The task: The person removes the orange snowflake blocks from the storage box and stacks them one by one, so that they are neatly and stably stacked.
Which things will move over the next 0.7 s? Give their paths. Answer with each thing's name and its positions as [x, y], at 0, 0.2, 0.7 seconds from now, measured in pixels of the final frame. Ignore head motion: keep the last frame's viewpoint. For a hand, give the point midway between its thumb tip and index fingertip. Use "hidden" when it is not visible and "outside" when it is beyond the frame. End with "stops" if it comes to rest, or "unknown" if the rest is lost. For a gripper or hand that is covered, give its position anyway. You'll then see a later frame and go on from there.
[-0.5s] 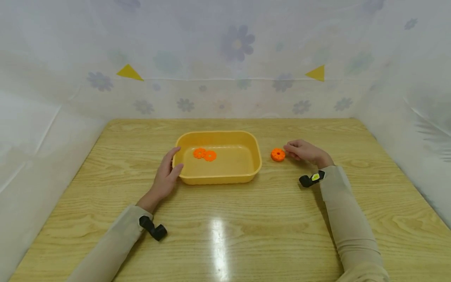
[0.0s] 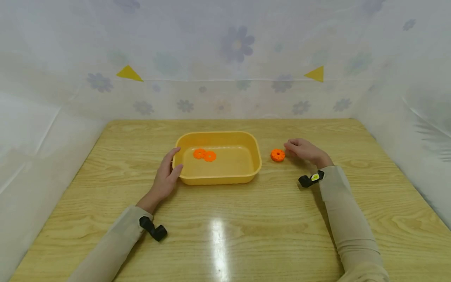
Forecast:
right hand: [291, 149] [290, 146] [276, 142]

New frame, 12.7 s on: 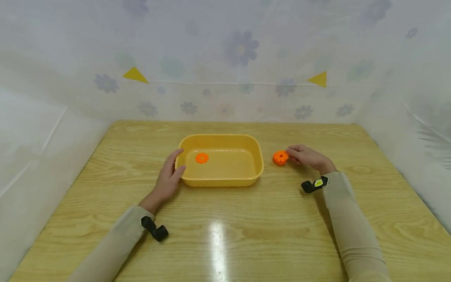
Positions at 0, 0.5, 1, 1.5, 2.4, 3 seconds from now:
right hand: [291, 156] [288, 156] [287, 156] [287, 153] [267, 140] [254, 135]

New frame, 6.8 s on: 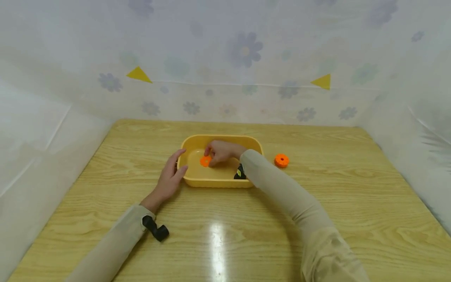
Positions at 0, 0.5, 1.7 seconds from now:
right hand: [209, 161] [211, 161] [214, 153]

